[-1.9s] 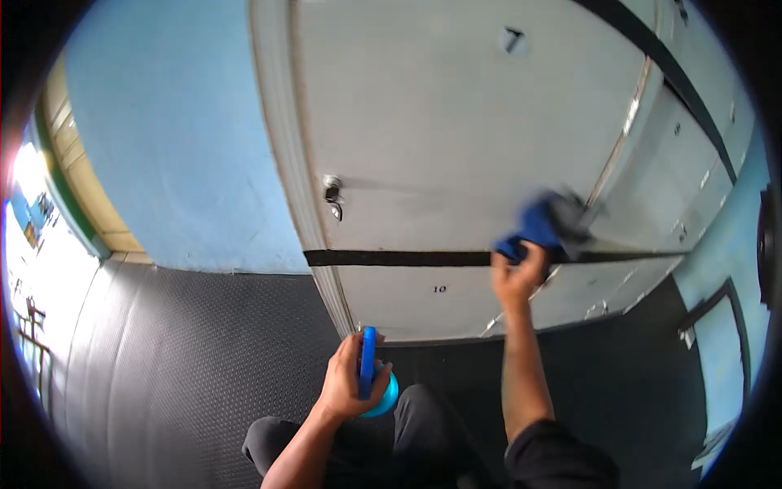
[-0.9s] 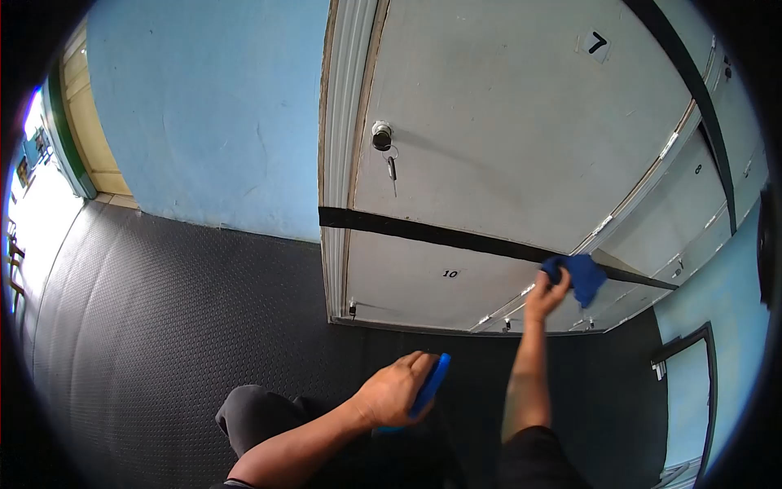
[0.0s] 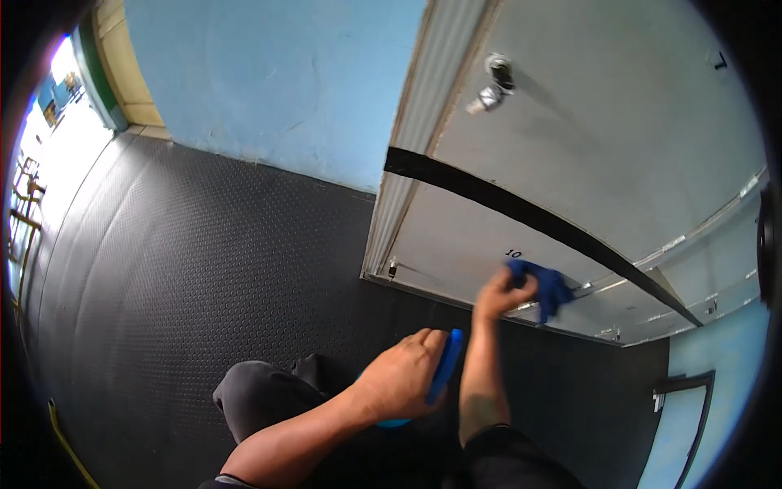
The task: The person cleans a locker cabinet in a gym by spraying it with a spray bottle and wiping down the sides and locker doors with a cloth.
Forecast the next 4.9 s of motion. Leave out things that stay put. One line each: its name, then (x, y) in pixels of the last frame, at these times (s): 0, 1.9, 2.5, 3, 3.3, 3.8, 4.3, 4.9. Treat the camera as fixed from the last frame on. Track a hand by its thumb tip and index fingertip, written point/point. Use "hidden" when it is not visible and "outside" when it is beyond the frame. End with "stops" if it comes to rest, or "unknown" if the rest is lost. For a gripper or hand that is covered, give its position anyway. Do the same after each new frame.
teal spray bottle with blue trigger: (430, 385) (394, 356) (383, 359) (359, 295) (327, 329) (326, 356) hidden hidden
blue and gray cleaning cloth: (541, 287) (409, 292) (374, 285) (399, 227) (366, 206) (350, 301) (39, 338) hidden
left hand: (443, 384)/(442, 340) (423, 370)/(421, 327) (419, 370)/(417, 324) (370, 302)/(342, 245) (363, 326)/(344, 278) (376, 334)/(370, 312) unknown
right hand: (506, 268)/(523, 272) (431, 293)/(436, 290) (399, 281)/(395, 273) (391, 295)/(389, 264) (388, 220)/(397, 208) (353, 302)/(355, 287) unknown

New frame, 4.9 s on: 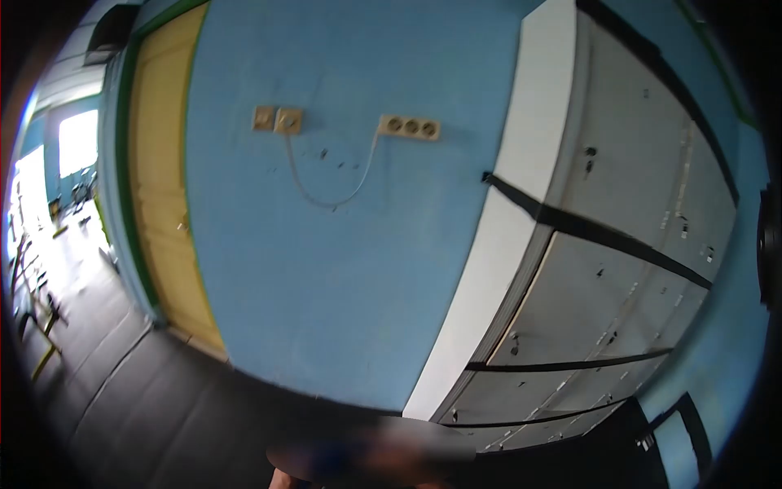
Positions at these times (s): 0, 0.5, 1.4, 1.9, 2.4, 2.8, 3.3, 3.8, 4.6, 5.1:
teal spray bottle with blue trigger: hidden hidden (457, 120) (434, 142) (453, 179) (453, 182) (473, 148) (459, 159) (459, 197) (441, 223)
blue and gray cleaning cloth: hidden hidden (397, 339) (530, 150) (576, 45) (536, 79) (559, 57) (547, 146) (501, 236) (490, 244)
left hand: (323, 484)/(316, 457) (350, 396)/(378, 377) (460, 93)/(471, 89) (440, 123)/(450, 115) (450, 186)/(468, 169) (451, 188)/(466, 172) (479, 135)/(486, 126) (466, 151)/(479, 134) (469, 184)/(481, 177) (450, 220)/(461, 212)
right hand: (363, 459)/(365, 438) (394, 354)/(377, 354) (427, 361)/(432, 342) (521, 171)/(534, 143) (550, 28)/(559, 0) (515, 84)/(516, 63) (535, 53)/(539, 27) (548, 127)/(550, 96) (491, 226)/(499, 204) (481, 227)/(490, 207)

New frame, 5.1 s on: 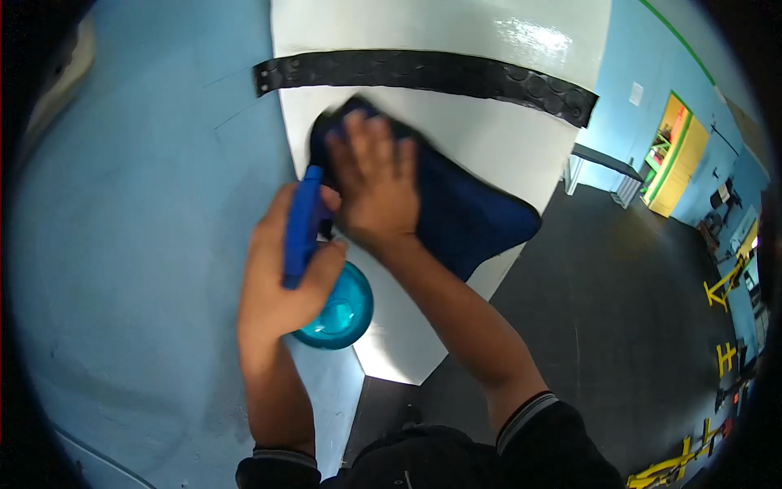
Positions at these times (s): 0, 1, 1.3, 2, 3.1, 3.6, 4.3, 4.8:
teal spray bottle with blue trigger: (324, 275) (371, 376) (394, 396) (373, 412) (391, 387) (395, 385) (398, 396) (394, 399)
blue and gray cleaning cloth: (422, 196) (446, 309) (431, 253) (384, 294) (417, 281) (417, 292) (402, 333) (438, 340)
left hand: (334, 246)/(327, 201) (387, 356)/(378, 332) (413, 380)/(406, 354) (389, 401)/(378, 373) (407, 376)/(393, 356) (402, 377)/(395, 365) (404, 387)/(399, 375) (402, 391)/(396, 377)
right hand: (336, 182)/(337, 131) (431, 312)/(433, 297) (402, 248)/(426, 216) (373, 298)/(372, 277) (412, 279)/(430, 253) (355, 288)/(356, 265) (376, 344)/(359, 337) (419, 323)/(435, 316)

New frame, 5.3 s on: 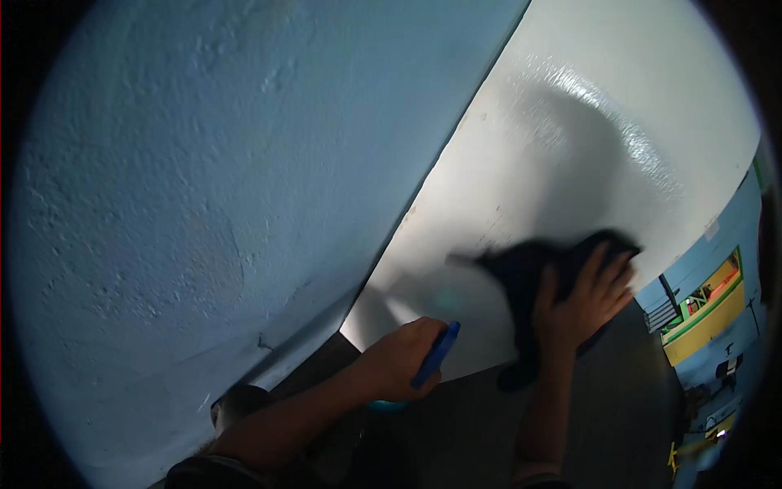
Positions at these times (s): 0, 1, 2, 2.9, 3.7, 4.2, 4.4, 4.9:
teal spray bottle with blue trigger: (413, 377) (385, 353) (391, 374) (393, 384) (406, 443) hidden hidden hidden
blue and gray cleaning cloth: (556, 293) (467, 329) (405, 378) (444, 375) (528, 393) hidden hidden hidden
left hand: (435, 371)/(443, 332) (395, 348)/(388, 313) (399, 379)/(395, 347) (404, 383)/(406, 348) (429, 438)/(426, 408) unknown
right hand: (551, 268)/(602, 243) (456, 321)/(482, 294) (379, 354)/(376, 347) (427, 385)/(430, 371) (525, 382)/(536, 378) outside unknown

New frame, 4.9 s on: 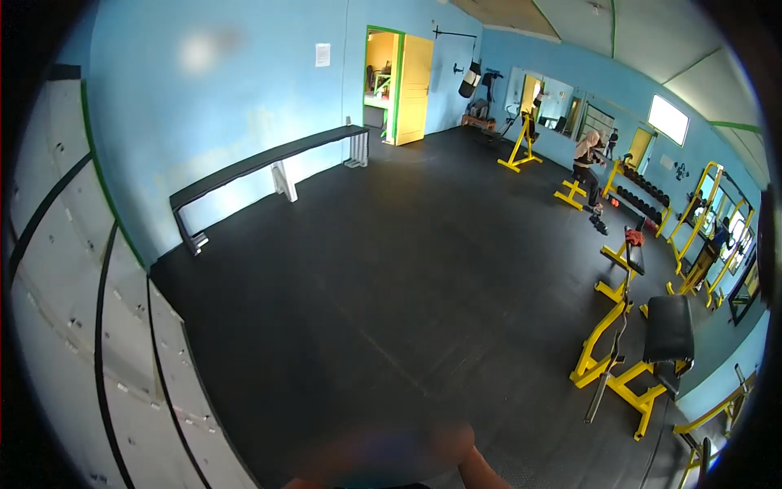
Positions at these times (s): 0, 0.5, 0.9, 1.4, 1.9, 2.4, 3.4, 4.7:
teal spray bottle with blue trigger: hidden hidden hidden (389, 183) (389, 152) (392, 134) (422, 122) (441, 105)
blue and gray cleaning cloth: hidden hidden hidden (412, 189) (405, 157) (410, 137) (436, 129) (448, 109)
left hand: (384, 462)/(396, 445) (406, 300)/(411, 297) (397, 222)/(396, 220) (397, 180)/(399, 182) (394, 149)/(394, 150) (398, 133)/(400, 136) (427, 121)/(428, 125) (444, 104)/(443, 107)
right hand: (419, 436)/(415, 425) (461, 323)/(438, 333) (405, 235)/(399, 241) (424, 198)/(421, 201) (415, 162)/(416, 166) (421, 139)/(421, 142) (443, 134)/(444, 134) (449, 112)/(450, 114)

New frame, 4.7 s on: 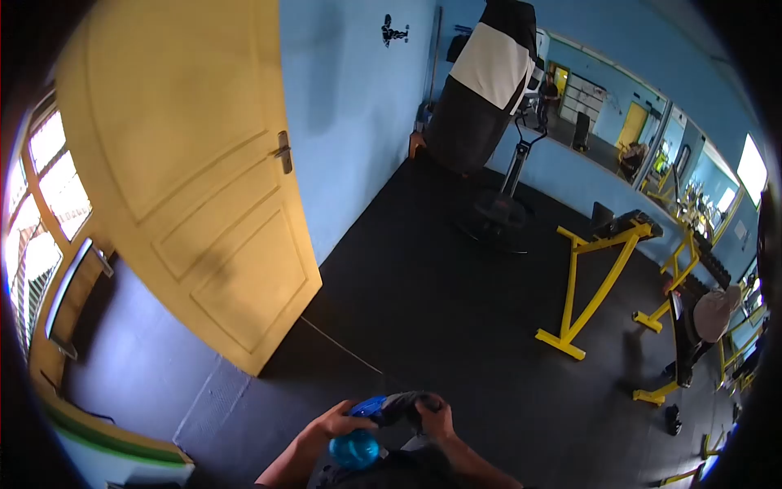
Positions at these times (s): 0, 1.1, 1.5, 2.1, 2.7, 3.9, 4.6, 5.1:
teal spray bottle with blue trigger: (357, 439) (342, 170) (357, 149) (395, 120) (422, 118) (454, 116) (455, 123) (446, 123)
blue and gray cleaning cloth: (407, 408) (355, 164) (370, 153) (409, 123) (436, 116) (465, 127) (457, 143) (458, 143)
left hand: (377, 426)/(376, 418) (348, 166)/(352, 167) (363, 147)/(366, 148) (398, 121)/(403, 118) (426, 119)/(436, 120) (455, 116)/(455, 117) (455, 123)/(455, 123) (446, 122)/(447, 124)
right hand: (415, 403)/(418, 399) (356, 168)/(357, 167) (366, 160)/(367, 160) (412, 129)/(413, 129) (437, 116)/(439, 120) (465, 130)/(467, 133) (453, 148)/(459, 150) (450, 147)/(451, 149)

